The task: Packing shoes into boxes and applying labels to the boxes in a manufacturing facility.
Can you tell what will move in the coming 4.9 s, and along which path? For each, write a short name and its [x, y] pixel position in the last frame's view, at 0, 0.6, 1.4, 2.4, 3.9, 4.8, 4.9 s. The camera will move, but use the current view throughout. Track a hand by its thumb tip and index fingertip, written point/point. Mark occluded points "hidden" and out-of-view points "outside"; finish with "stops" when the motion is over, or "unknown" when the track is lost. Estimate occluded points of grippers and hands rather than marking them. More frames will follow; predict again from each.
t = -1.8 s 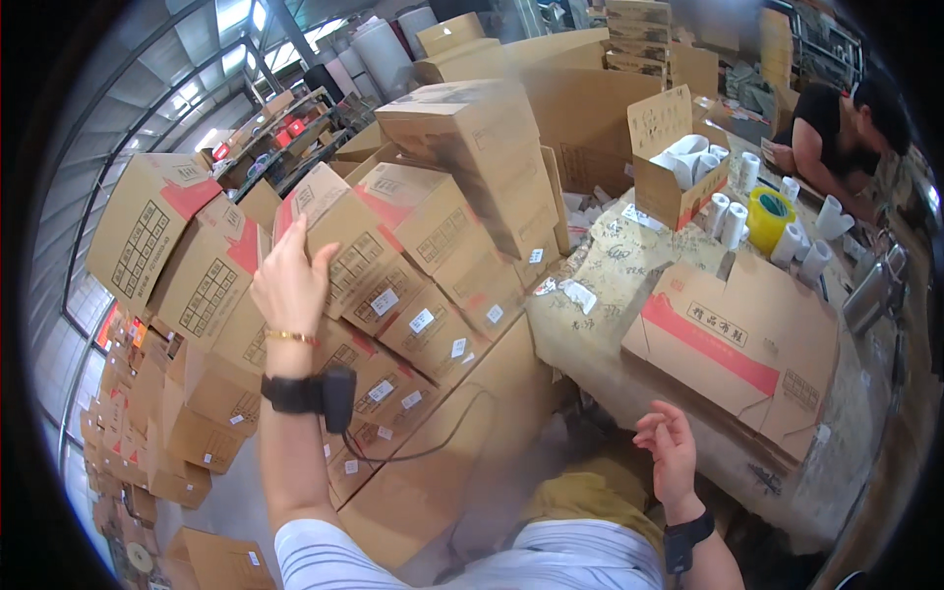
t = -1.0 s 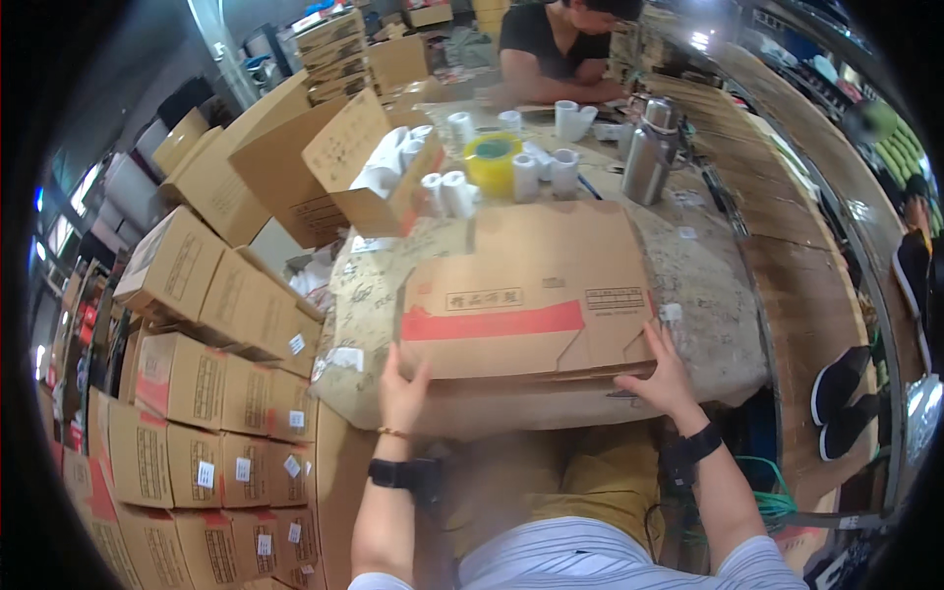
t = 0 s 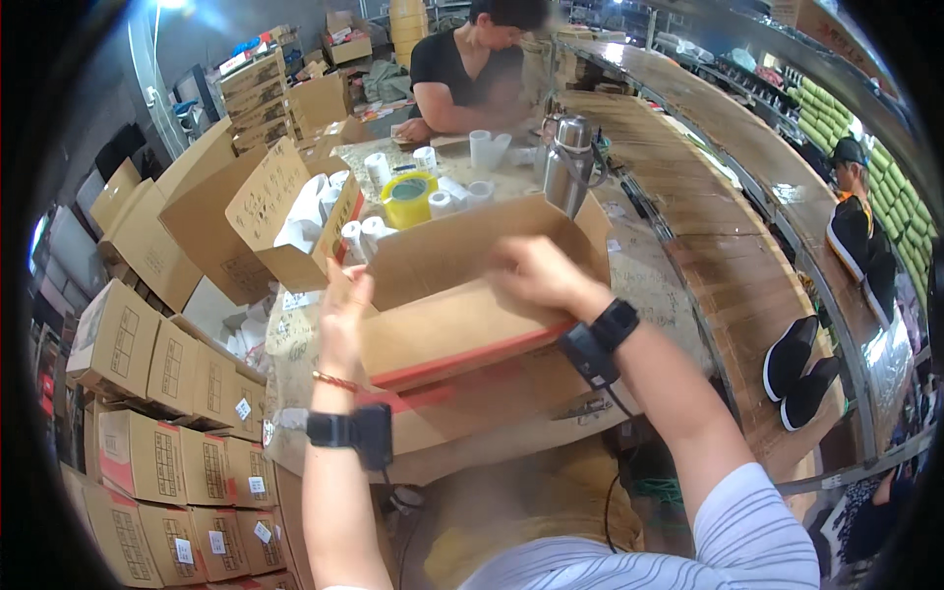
brown shoebox with red stripe: [469, 302] [479, 318] [501, 312] [439, 317] [452, 339] [177, 388] [100, 453]
pair of black shoes with white soles: [798, 373] [798, 373] [798, 372] [666, 356] hidden hidden hidden
left hand: [363, 278]/[360, 266] [402, 330]/[391, 283] [439, 336]/[433, 295] [575, 412]/[555, 360] [451, 393]/[431, 309] [345, 520]/[205, 510] [202, 561]/[134, 527]
right hand: [492, 273]/[491, 271] [553, 293]/[550, 233] [808, 360]/[823, 362] [672, 340]/[646, 324] [558, 336]/[499, 271] [452, 441]/[365, 409] [399, 479]/[328, 428]

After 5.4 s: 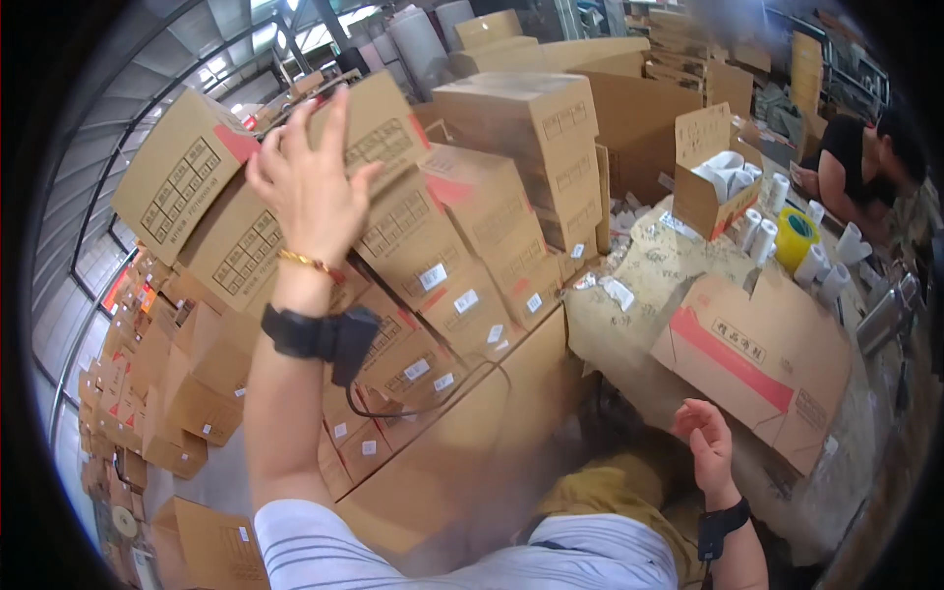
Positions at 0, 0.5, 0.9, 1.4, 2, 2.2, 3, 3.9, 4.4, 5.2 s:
brown shoebox with red stripe: [361, 145] [329, 160] stops
white label roll: [832, 285] [832, 285] [832, 285] [832, 285] [832, 285] [832, 285] [738, 327] [639, 359] [635, 375] [616, 363]
left hand: [364, 161]/[346, 89] [646, 358]/[639, 309] [684, 318]/[682, 311] [675, 328]/[682, 319] [671, 332]/[673, 326] [670, 332]/[670, 325] [701, 351]/[693, 313] [611, 391]/[597, 335] [629, 387]/[634, 369] [608, 367]/[608, 354]
right hand: [692, 430]/[687, 403] [804, 454]/[813, 443] [816, 465]/[827, 457] [822, 396]/[823, 383] [776, 280]/[781, 272] [783, 277]/[792, 266] [756, 338]/[758, 323] [667, 356]/[656, 353] [649, 375]/[657, 360] [650, 357]/[659, 321]

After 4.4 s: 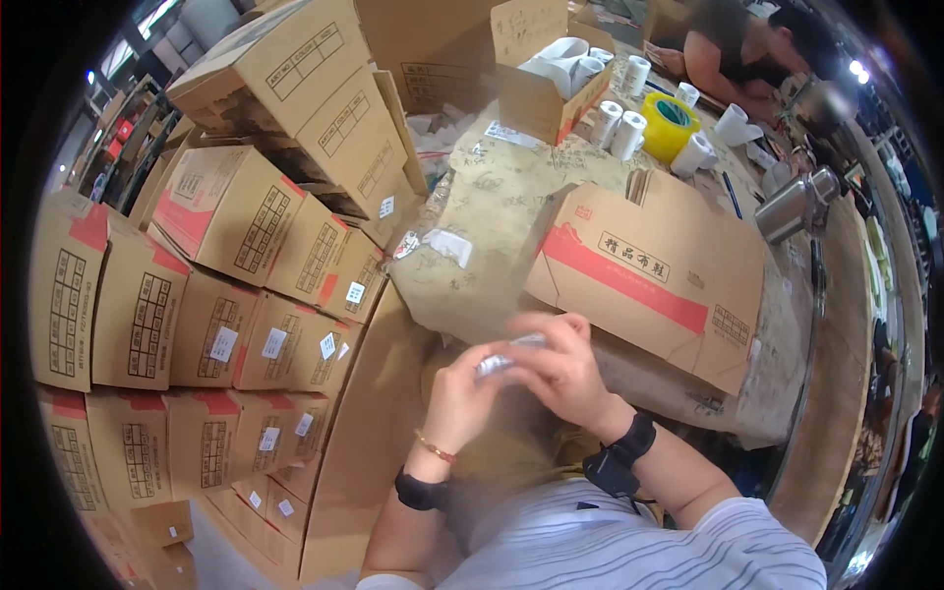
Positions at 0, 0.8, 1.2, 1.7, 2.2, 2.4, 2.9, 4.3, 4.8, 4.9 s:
white label roll: [504, 358] [473, 356] [458, 358] [446, 360] [442, 375] [456, 382] [456, 384] [484, 315] [715, 201] [722, 194]
small white sticker: hidden hidden hidden [402, 317] [320, 133] [312, 84] stops
small white sticker: hidden hidden hidden hidden [363, 96] [378, 62] [345, 139] stops
small white sticker: hidden [505, 280] [479, 298] [428, 303] [407, 76] [401, 55] [399, 181] [379, 173] stops
left hand: [501, 373]/[501, 348] [467, 363]/[462, 344] [451, 359]/[448, 350] [446, 353]/[444, 345] [407, 375]/[420, 373] [432, 383]/[432, 377] [448, 384]/[442, 374] [462, 335]/[459, 309] [570, 368]/[539, 309] [565, 369]/[531, 312]
right hand: [522, 361]/[526, 342] [516, 342]/[514, 294] [496, 344]/[483, 307] [466, 353]/[434, 332] [355, 138]/[410, 82] [346, 89]/[409, 55] [402, 172]/[399, 172] [541, 334]/[539, 268] [720, 228]/[720, 224] [736, 212]/[738, 210]

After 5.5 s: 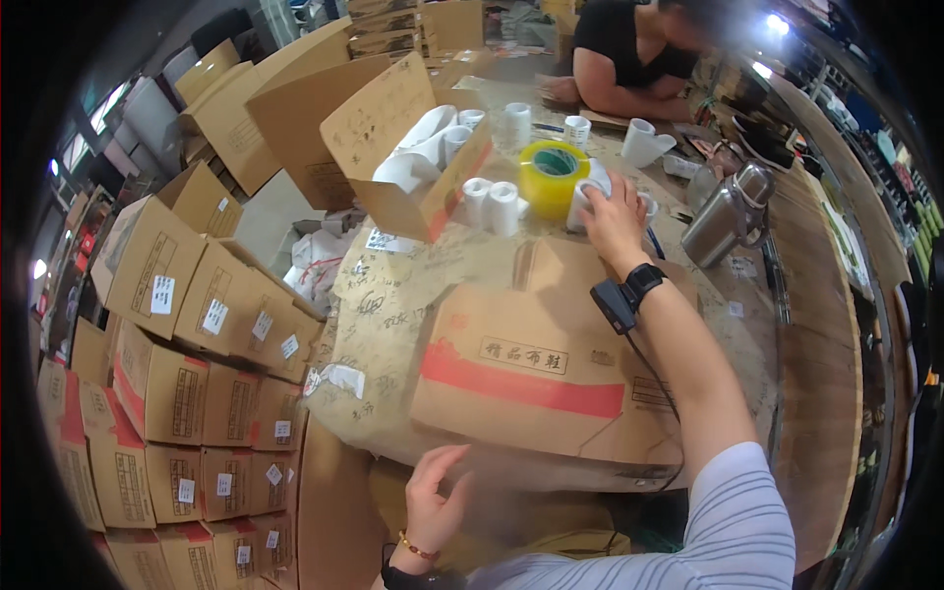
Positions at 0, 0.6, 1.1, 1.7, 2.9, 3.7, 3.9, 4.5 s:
white label roll: [586, 205] [387, 467] [367, 549] [355, 550] outside outside outside outside
left hand: [465, 477]/[459, 446] [380, 497]/[330, 466] [363, 540]/[361, 528] outside/[292, 587] outside outside outside outside
right hand: [586, 212]/[591, 193] [419, 466]/[414, 453] [387, 552]/[379, 539] [360, 543]/[361, 535] outside outside outside outside

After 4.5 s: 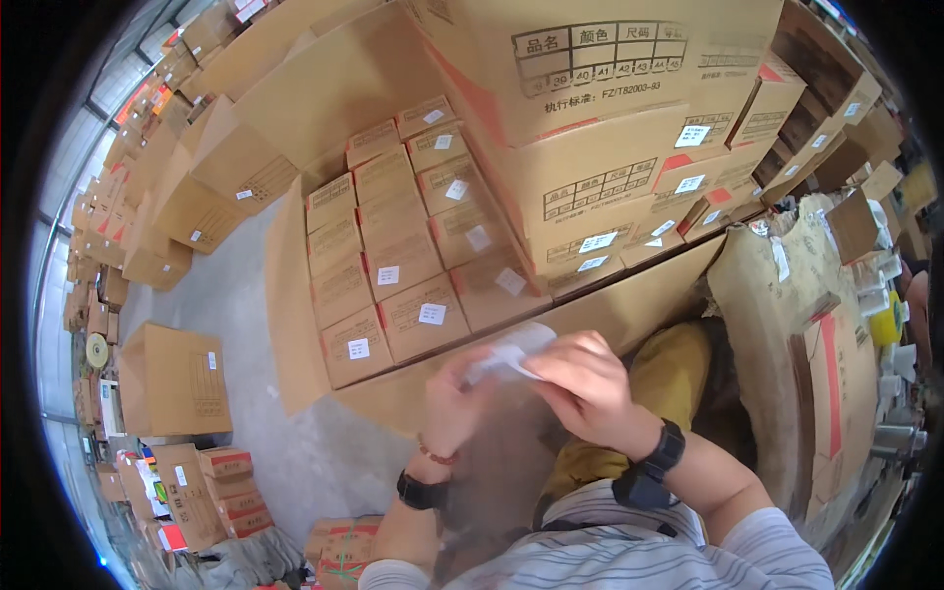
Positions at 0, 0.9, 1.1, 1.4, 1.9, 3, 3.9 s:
white label roll: [509, 354] [424, 365] [409, 348] [377, 334] [391, 342] [366, 329] [372, 328]
small white sticker: hidden [376, 337] [350, 336] [378, 273] [335, 284] stops
small white sticker: hidden [391, 318] [392, 280] [395, 244] [337, 243] stops
small white sticker: hidden [375, 273] [366, 258] [394, 219] [320, 224] [367, 199] hidden
left hand: [495, 374]/[489, 349] [428, 359]/[418, 345] [398, 356]/[387, 334] [381, 349]/[354, 332] [381, 359]/[370, 336] [362, 339]/[357, 327] [347, 349]/[348, 330]
right hand: [535, 385]/[523, 364] [429, 365]/[387, 337] [405, 353]/[384, 290] [407, 263]/[413, 220] [342, 239]/[337, 208] [372, 318]/[363, 309] [351, 210]/[361, 185]

